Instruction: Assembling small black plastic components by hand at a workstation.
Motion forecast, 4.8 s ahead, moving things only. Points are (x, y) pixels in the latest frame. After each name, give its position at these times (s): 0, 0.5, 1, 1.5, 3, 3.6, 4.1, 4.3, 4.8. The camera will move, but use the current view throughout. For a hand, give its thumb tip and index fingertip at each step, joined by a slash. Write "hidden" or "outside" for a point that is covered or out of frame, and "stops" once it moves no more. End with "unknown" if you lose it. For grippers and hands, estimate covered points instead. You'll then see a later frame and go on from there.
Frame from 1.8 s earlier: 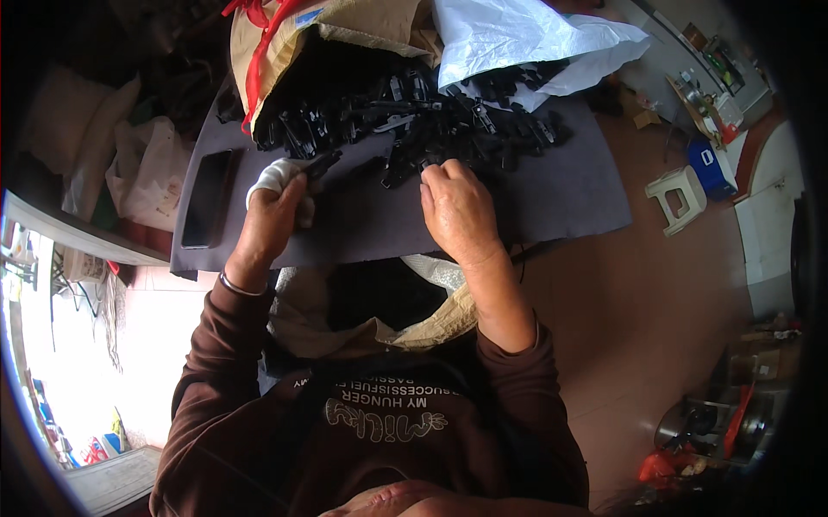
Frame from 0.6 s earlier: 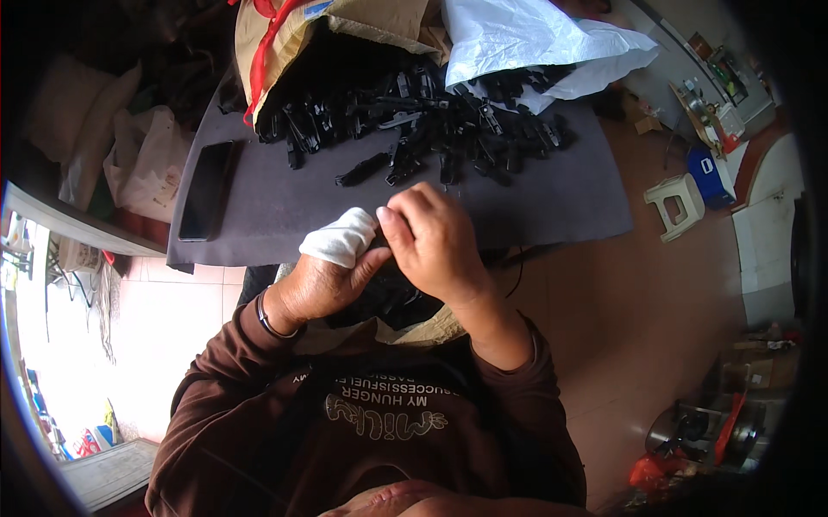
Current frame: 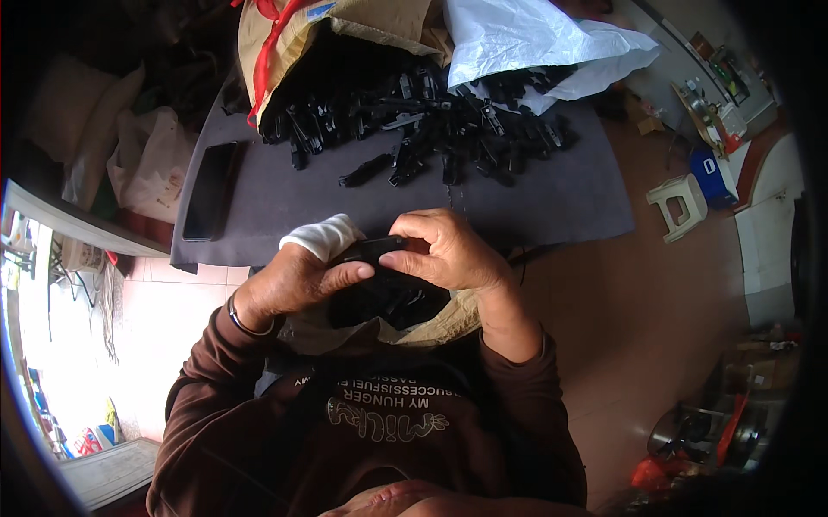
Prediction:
long black plastic part: (366, 171) (370, 167) (362, 197) (376, 229) (377, 254) hidden hidden hidden hidden
long black plastic part: hidden hidden hidden hidden hidden hidden (383, 160) (382, 187) (369, 195)
small black plastic insert: hidden hidden hidden hidden hidden hidden (450, 188) (395, 215) hidden
left hand: (369, 269)/(359, 241) (348, 202)/(364, 178) (343, 218)/(350, 194) (383, 256)/(374, 238) (348, 174)/(356, 158) (369, 156)/(379, 150) (364, 180)/(367, 175) (362, 206)/(362, 204) (356, 215)/(364, 204)
right hand: (381, 259)/(399, 243) (397, 194)/(400, 176) (385, 219)/(393, 218) (390, 205)/(402, 208) (382, 266)/(404, 254) (435, 188)/(446, 175) (435, 184)/(440, 175) (411, 206)/(413, 202) (444, 191)/(449, 185)

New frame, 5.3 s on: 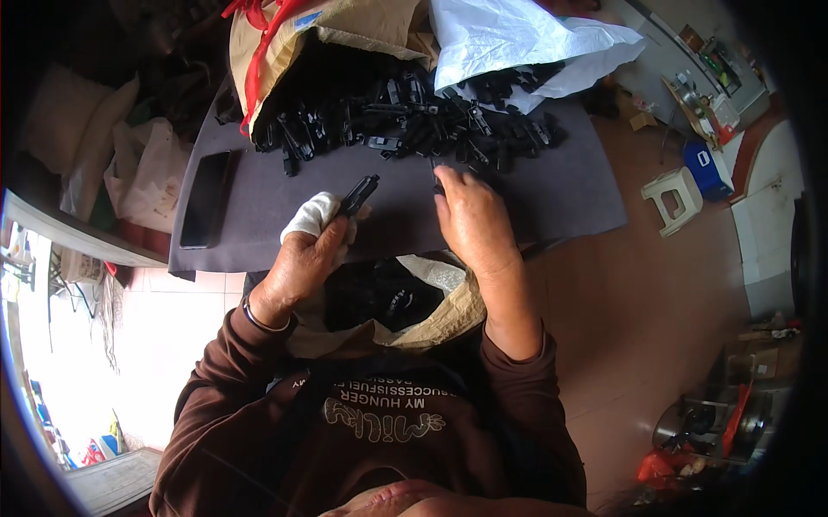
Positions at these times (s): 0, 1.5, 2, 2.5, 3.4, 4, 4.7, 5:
long black plastic part: (357, 196) (381, 237) hidden hidden hidden hidden hidden hidden
long black plastic part: hidden hidden hidden (364, 153) (385, 214) (386, 235) (395, 228) hidden
small black plastic insert: hidden hidden hidden (418, 195) (396, 220) hidden hidden hidden
left hand: (342, 217)/(356, 210) (369, 241)/(357, 242) (375, 149)/(382, 143) (353, 177)/(355, 166) (380, 242)/(373, 231) (389, 253)/(382, 243) (367, 216)/(355, 198) (351, 150)/(350, 132)
right hand: (441, 195)/(442, 173) (381, 239)/(389, 226) (465, 181)/(481, 173) (432, 194)/(429, 184) (397, 223)/(404, 209) (403, 204)/(404, 214) (392, 241)/(402, 231) (463, 162)/(484, 139)

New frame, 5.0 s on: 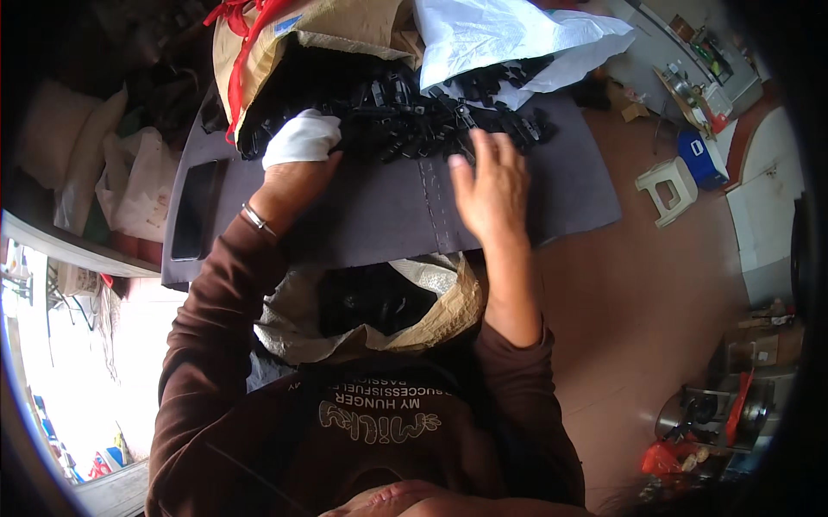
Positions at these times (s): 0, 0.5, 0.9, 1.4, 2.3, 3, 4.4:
long black plastic part: hidden (339, 165) (347, 193) (364, 204) (373, 238) hidden hidden
left hand: (337, 154)/(335, 135) (324, 188)/(331, 174) (335, 217)/(345, 210) (350, 231)/(356, 219) (359, 244)/(347, 245) (341, 169)/(348, 159) (360, 243)/(350, 235)
right hand: (449, 162)/(470, 138) (421, 189)/(422, 159) (425, 190)/(424, 166) (375, 214)/(382, 217) (370, 245)/(384, 233) (418, 184)/(415, 166) (377, 242)/(370, 207)

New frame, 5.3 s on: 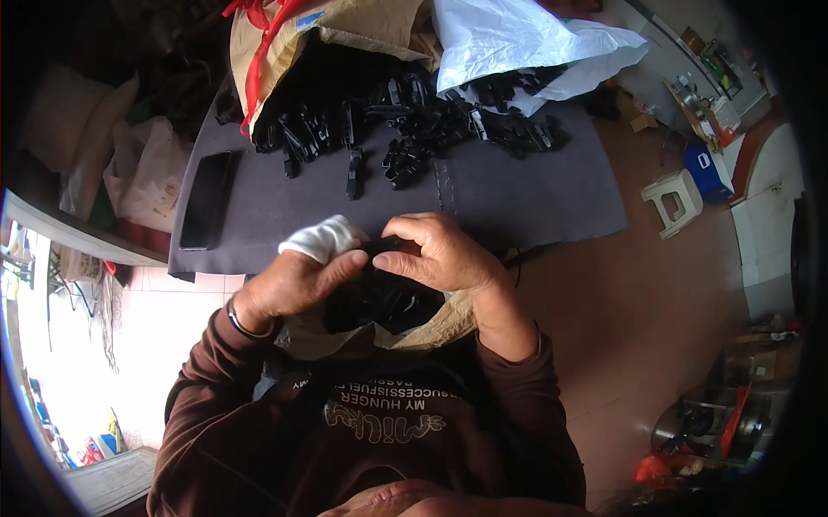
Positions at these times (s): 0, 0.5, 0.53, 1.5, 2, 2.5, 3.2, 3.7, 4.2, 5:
long black plastic part: (354, 173) (361, 184) (361, 185) (373, 207) (377, 219) (378, 223) (386, 241) (383, 256) (376, 232) hidden
left hand: (358, 251)/(358, 250) (342, 173)/(366, 160) (343, 175)/(366, 162) (354, 235)/(358, 224) (373, 249)/(362, 241) (375, 249)/(362, 243) (387, 260)/(372, 266) (387, 271)/(380, 265) (372, 256)/(356, 242) (356, 104)/(353, 76)
right hand: (376, 258)/(391, 242) (415, 187)/(416, 166) (420, 184)/(418, 159) (383, 235)/(389, 226) (383, 228)/(401, 221) (384, 220)/(398, 221) (396, 208)/(401, 226) (392, 206)/(398, 226) (380, 236)/(384, 214) (496, 144)/(512, 128)

